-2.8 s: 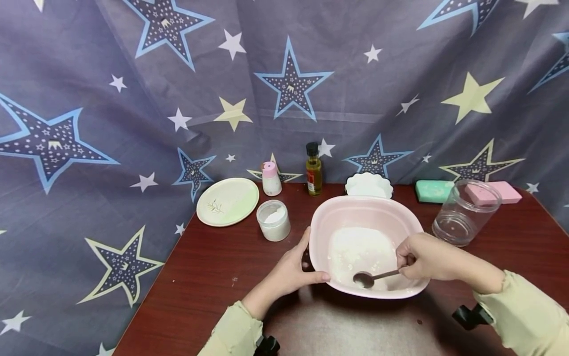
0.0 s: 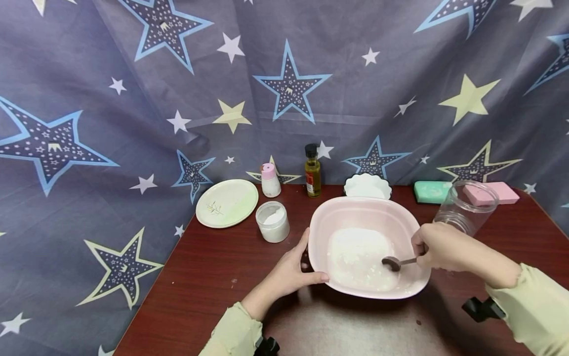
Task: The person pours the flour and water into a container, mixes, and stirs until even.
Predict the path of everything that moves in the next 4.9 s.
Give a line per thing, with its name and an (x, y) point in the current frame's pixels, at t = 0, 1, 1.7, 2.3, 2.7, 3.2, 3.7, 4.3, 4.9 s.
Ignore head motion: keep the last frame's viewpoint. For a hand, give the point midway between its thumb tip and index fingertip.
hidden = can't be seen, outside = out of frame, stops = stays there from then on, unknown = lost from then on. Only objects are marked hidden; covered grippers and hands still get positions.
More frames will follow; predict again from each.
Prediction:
brown spoon: (402, 262) (364, 269) (363, 247) (389, 242) (400, 255) (383, 273) (354, 268) (349, 246) (375, 236)
right hand: (414, 261) (387, 268) (381, 251) (402, 246) (414, 256) (404, 269) (376, 267) (368, 251) (389, 243)

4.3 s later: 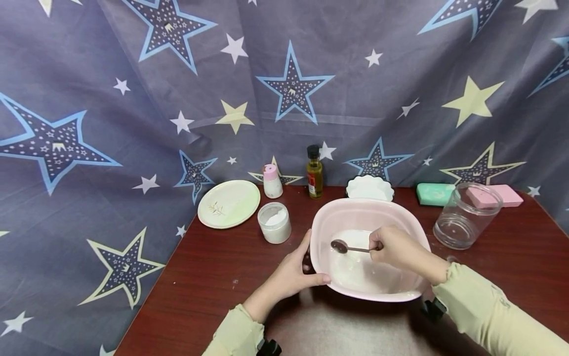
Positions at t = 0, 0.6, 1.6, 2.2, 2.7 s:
brown spoon: (352, 248) (377, 238) (395, 237) (400, 234) (459, 228)
right hand: (371, 253) (392, 245) (412, 246) (414, 242) (477, 245)

